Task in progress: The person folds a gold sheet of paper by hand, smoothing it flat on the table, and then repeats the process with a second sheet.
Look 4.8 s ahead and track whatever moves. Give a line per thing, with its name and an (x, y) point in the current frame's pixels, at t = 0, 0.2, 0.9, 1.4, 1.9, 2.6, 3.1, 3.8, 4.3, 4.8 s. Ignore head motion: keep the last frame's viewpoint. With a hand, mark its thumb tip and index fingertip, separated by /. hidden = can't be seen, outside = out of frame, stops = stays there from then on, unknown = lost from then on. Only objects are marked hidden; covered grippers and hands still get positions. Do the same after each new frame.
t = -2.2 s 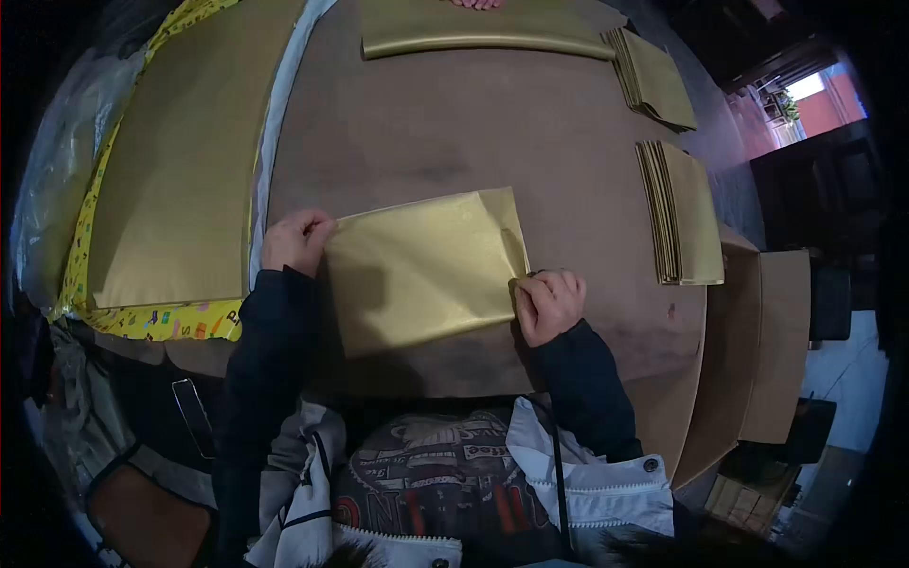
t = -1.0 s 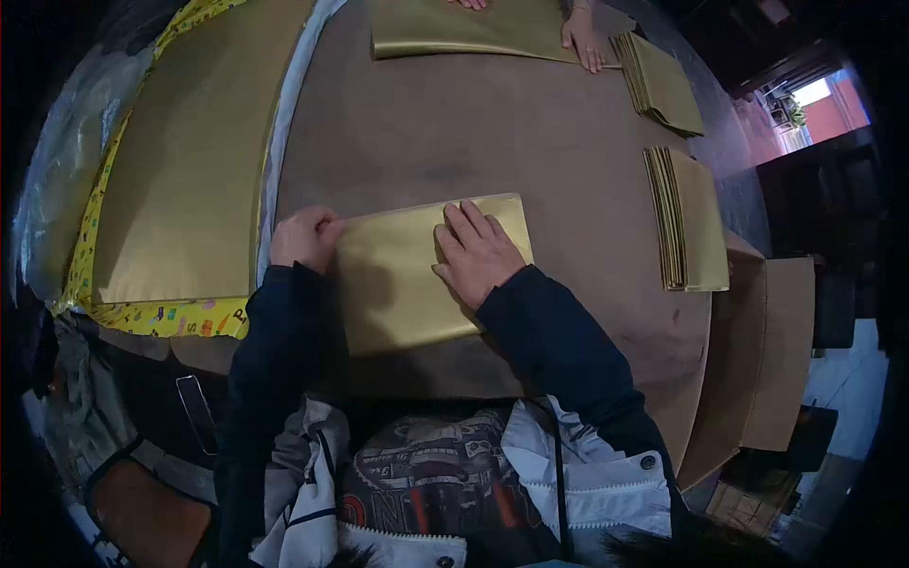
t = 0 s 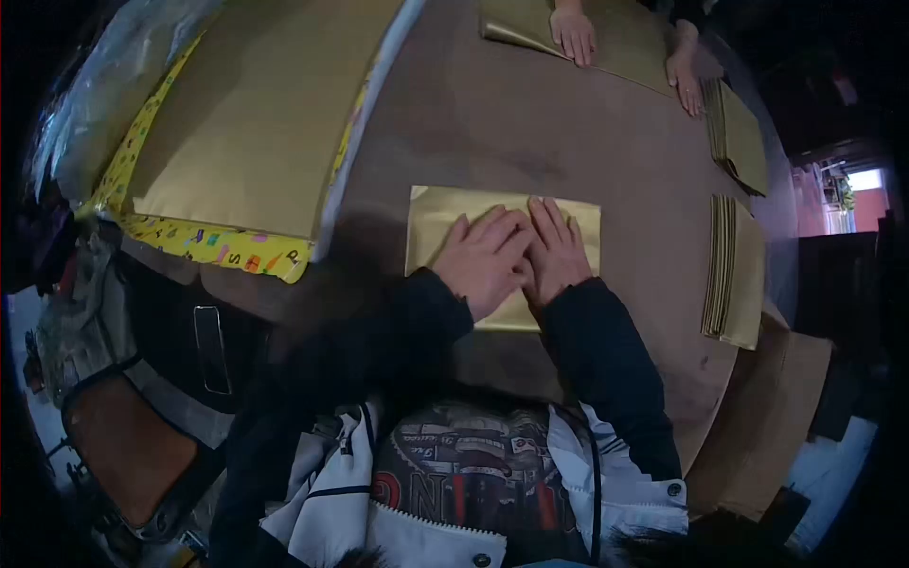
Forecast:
small folded gold paper sheet: (503, 258) (499, 256) (485, 266) (496, 275) (513, 276) (494, 274) (444, 298) (439, 294) (457, 285) (500, 253)
left hand: (516, 279)/(522, 235) (484, 266)/(483, 208) (425, 327)/(449, 284) (497, 382)/(515, 319) (585, 385)/(602, 333) (509, 379)/(483, 307) (438, 371)/(416, 309) (442, 377)/(423, 313) (415, 337)/(414, 317) (364, 284)/(368, 256)
right hand: (515, 257)/(524, 215) (516, 258)/(526, 213) (536, 242)/(552, 197) (537, 244)/(552, 197) (537, 251)/(550, 200) unknown

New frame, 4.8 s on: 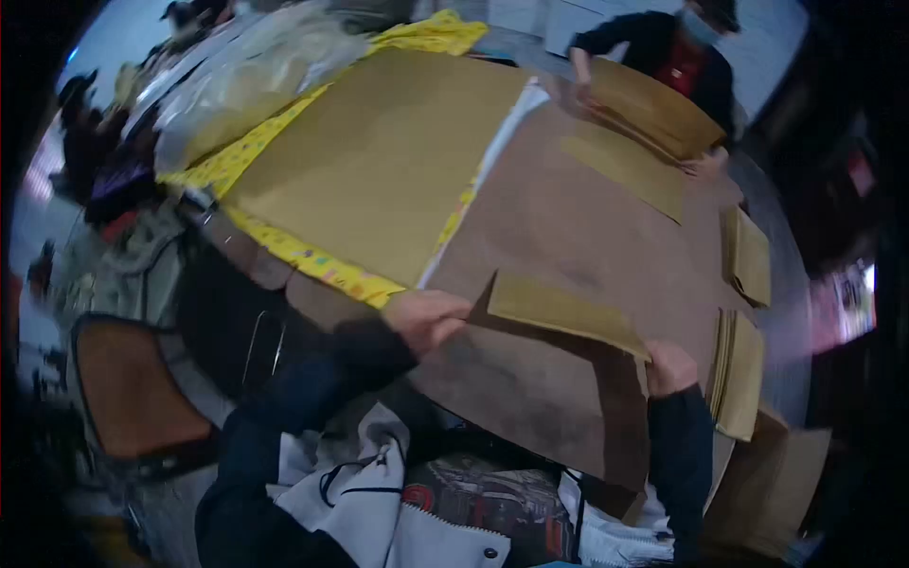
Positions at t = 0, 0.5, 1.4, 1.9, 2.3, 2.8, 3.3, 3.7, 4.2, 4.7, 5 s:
small folded gold paper sheet: (565, 312) (800, 331) (744, 369) (741, 375) stops
large gold paper sheet: (386, 156) (386, 156) (384, 149) (364, 165) (358, 163) (357, 159) (359, 157) (359, 157) (358, 156) (356, 157) (362, 127)
left hand: (460, 326)/(467, 307) (361, 265)/(376, 235) (381, 265)/(372, 250) (373, 248)/(372, 247) (371, 245)/(369, 244) (384, 276)/(374, 236) (380, 257)/(373, 244) (373, 245)/(366, 242) (371, 239)/(367, 239) (357, 236)/(366, 232) (335, 218)/(329, 204)
right hand: (648, 356)/(643, 344) (808, 394)/(816, 376) (722, 418)/(741, 390) (467, 243)/(450, 216) (423, 238)/(407, 220) (418, 225)/(419, 222) (419, 224)/(426, 222) (433, 236)/(423, 219) (424, 232)/(422, 222) (419, 228)/(415, 214) (420, 186)/(417, 182)

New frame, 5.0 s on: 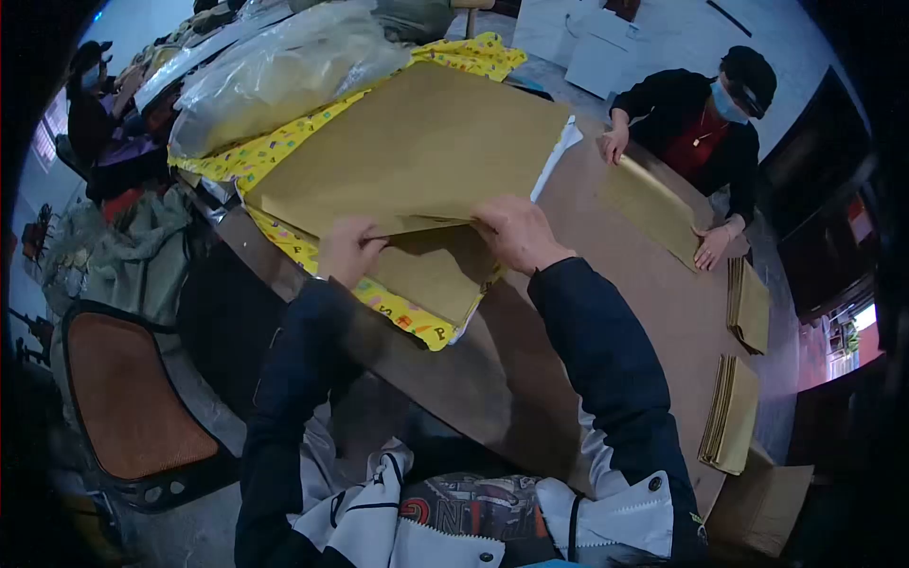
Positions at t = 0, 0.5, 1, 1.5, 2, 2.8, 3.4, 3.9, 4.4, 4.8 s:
large gold paper sheet: (419, 149) (421, 248) (448, 273) (411, 270) (390, 273) (534, 264) (627, 260) (642, 304) (688, 319) (620, 352)
left hand: (382, 242)/(376, 226) (401, 401)/(407, 392) (339, 225)/(320, 199) (271, 250)/(272, 242) (248, 252)/(255, 256) (282, 157)/(308, 166) (271, 3)/outside (565, 80)/(567, 85) (643, 145)/(647, 142) (570, 210)/(566, 221)
right hand: (482, 225)/(480, 220) (576, 385)/(568, 378) (614, 355)/(610, 337) (544, 241)/(560, 230) (529, 240)/(537, 260) (744, 279)/(721, 273) (869, 290)/(856, 267) (825, 284)/(821, 280) (844, 333)/(847, 323) (755, 317)/(758, 322)

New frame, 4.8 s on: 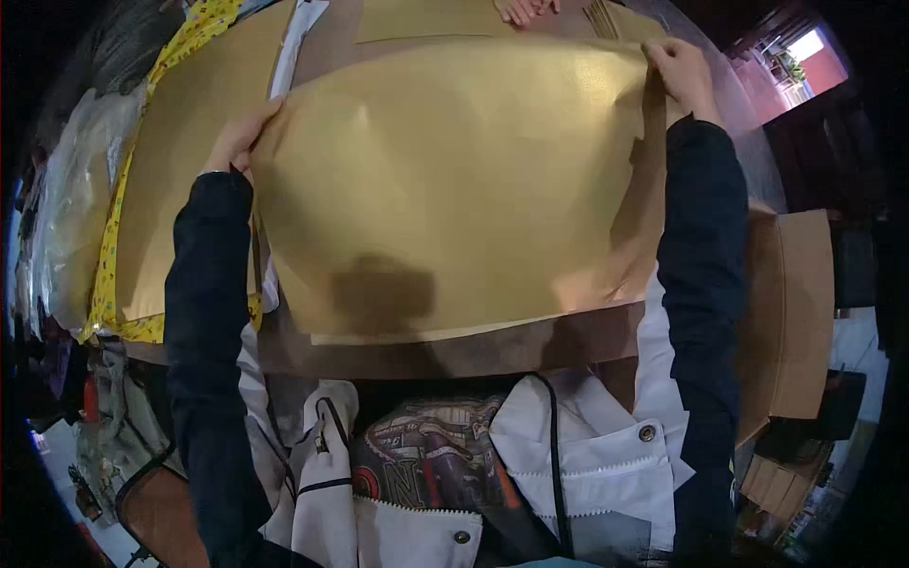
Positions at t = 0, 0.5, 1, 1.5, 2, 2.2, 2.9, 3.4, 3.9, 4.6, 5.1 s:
large gold paper sheet: (454, 192) (470, 224) (484, 215) (442, 223) (490, 221) (492, 217) (494, 224) (495, 226) (493, 229) (424, 237) (404, 240)
left hand: (279, 97)/(293, 107) (298, 108)/(297, 117) (298, 107)/(285, 116) (290, 223)/(273, 204) (287, 254)/(264, 209) (286, 253)/(267, 211) (285, 263)/(273, 219) (278, 266)/(270, 219) (285, 265)/(272, 219) (281, 267)/(272, 229) (364, 320)/(364, 301)
right hand: (647, 41)/(659, 49) (623, 96)/(642, 102) (560, 307)/(569, 281) (559, 304)/(563, 279) (559, 312)/(567, 290) (557, 311)/(566, 290) (559, 312)/(567, 291) (561, 314)/(569, 296) (559, 314)/(566, 294) (557, 308)/(558, 285) (557, 308)/(556, 285)

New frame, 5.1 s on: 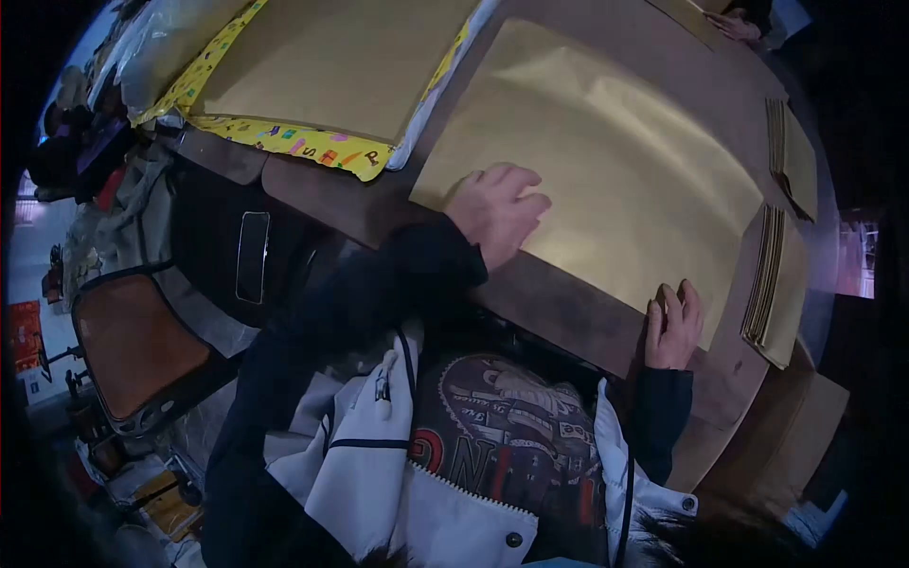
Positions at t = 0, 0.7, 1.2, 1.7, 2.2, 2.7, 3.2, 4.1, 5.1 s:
large gold paper sheet: (589, 177) (610, 163) (624, 185) (620, 182) (638, 194) (629, 178) stops
left hand: (530, 220)/(543, 203) (514, 241)/(525, 220) (510, 238)/(527, 217) (555, 138)/(560, 101) (583, 137)/(584, 98) (574, 138)/(587, 108) (622, 103)/(620, 75) (588, 75)/(587, 49) (583, 68)/(586, 48)
right hand: (658, 306)/(666, 287) (573, 195)/(592, 155) (666, 189)/(689, 174) (694, 205)/(718, 195) (591, 126)/(610, 100) (703, 166)/(722, 163) (706, 166)/(724, 157) (760, 172)/(771, 173) (623, 98)/(640, 80)

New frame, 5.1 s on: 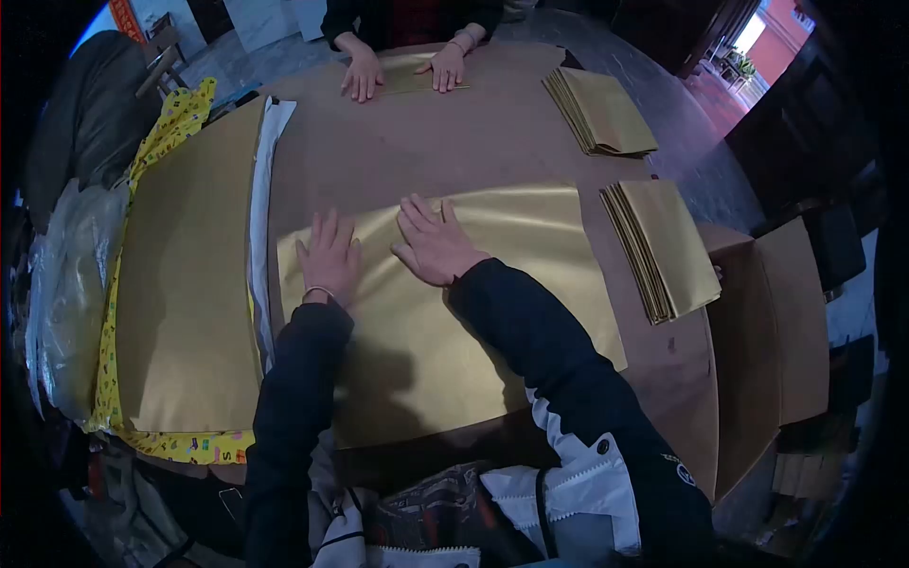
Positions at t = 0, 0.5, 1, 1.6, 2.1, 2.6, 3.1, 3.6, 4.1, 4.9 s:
large gold paper sheet: (447, 312) (446, 310) (441, 315) (442, 311) (443, 313) (443, 311) (444, 310) (445, 309) (440, 314) (469, 316)
left hand: (353, 245)/(346, 220) (429, 250)/(421, 218) (325, 256)/(301, 227) (317, 253)/(301, 227) stops
right hand: (398, 247)/(404, 209) (431, 232)/(436, 197) (423, 233)/(432, 198) (401, 237)/(406, 202) (494, 210)/(501, 180) (522, 200)/(545, 174) (391, 239)/(397, 203) (524, 203)/(545, 175) (520, 201)/(534, 176) (433, 404)/(428, 360)

